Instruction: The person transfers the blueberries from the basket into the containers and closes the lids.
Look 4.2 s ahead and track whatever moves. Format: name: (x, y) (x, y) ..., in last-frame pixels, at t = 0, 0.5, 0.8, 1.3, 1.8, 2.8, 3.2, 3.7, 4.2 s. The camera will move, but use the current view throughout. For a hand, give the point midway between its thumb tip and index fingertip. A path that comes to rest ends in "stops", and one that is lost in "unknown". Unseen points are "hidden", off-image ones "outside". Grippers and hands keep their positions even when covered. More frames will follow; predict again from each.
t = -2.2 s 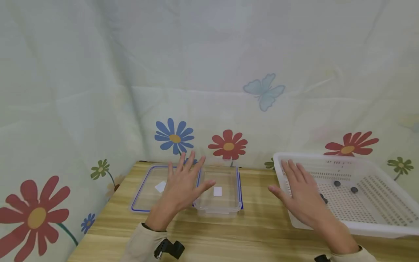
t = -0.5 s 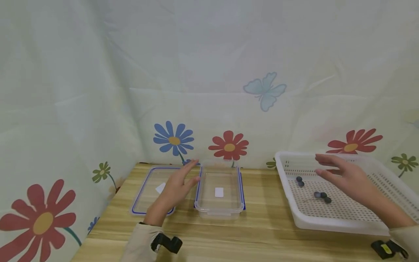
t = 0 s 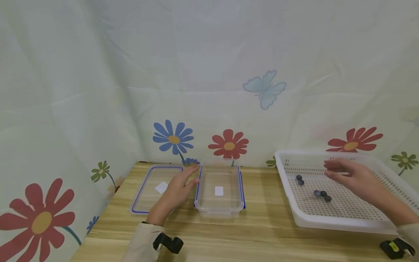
right hand: (316, 168) (320, 176) (322, 178) (321, 186) (320, 191) (319, 196) stops

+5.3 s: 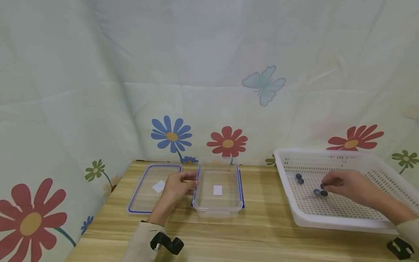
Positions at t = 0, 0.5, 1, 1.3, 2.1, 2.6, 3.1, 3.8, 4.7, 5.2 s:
dark blueberry: (323, 186) (310, 173) (288, 166) (277, 162) (247, 158) (234, 160) (229, 168) (222, 180) (220, 189) (213, 211)
right hand: (316, 187) (304, 174) (284, 166) (272, 163) (244, 160) (232, 162) (225, 168) (219, 179) (218, 183) (218, 183)

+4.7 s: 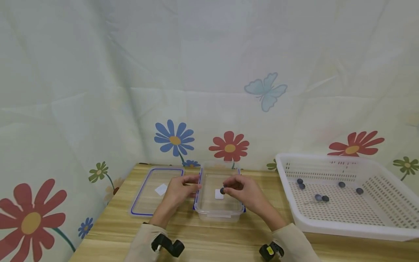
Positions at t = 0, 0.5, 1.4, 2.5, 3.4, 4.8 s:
dark blueberry: (223, 191) (234, 204) stops
right hand: (219, 186) (220, 186) (234, 173) (285, 154) (306, 169) (316, 192)

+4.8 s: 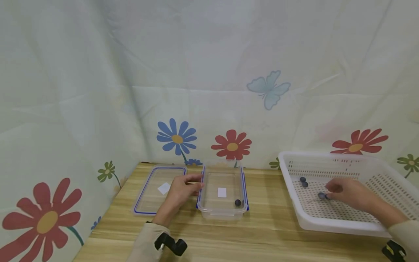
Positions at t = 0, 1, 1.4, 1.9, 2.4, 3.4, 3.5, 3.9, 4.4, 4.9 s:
dark blueberry: (328, 196) (328, 199) (328, 199) (326, 193) (322, 180) (295, 173) (292, 172) (275, 170) (257, 170) (243, 177)
right hand: (319, 190) (321, 197) (320, 198) (319, 192) (315, 182) (290, 172) (287, 172) (271, 171) (253, 171) (239, 177)

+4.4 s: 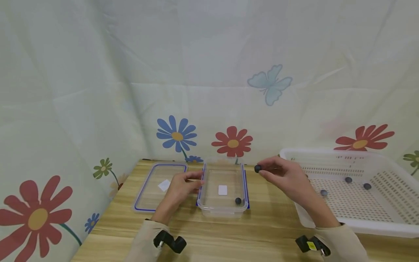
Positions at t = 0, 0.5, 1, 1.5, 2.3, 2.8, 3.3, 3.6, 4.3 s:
dark blueberry: (257, 168) (243, 175) (235, 184) (232, 189) (222, 213) stops
right hand: (253, 169) (239, 175) (231, 183) (228, 188) (227, 188) (249, 175) (282, 177) (298, 180) (318, 187)

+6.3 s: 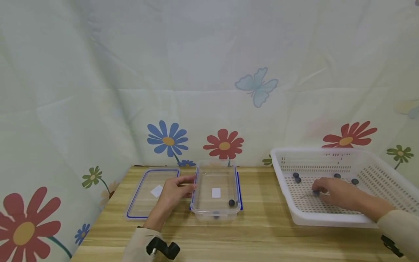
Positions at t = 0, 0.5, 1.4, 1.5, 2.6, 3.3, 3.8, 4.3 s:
light blue blueberry: (316, 192) (317, 194) (308, 180) (306, 180) (259, 187) (231, 187) (227, 194) (226, 196)
right hand: (308, 193) (308, 195) (301, 181) (299, 179) (255, 187) (228, 186) (223, 192) (223, 194)

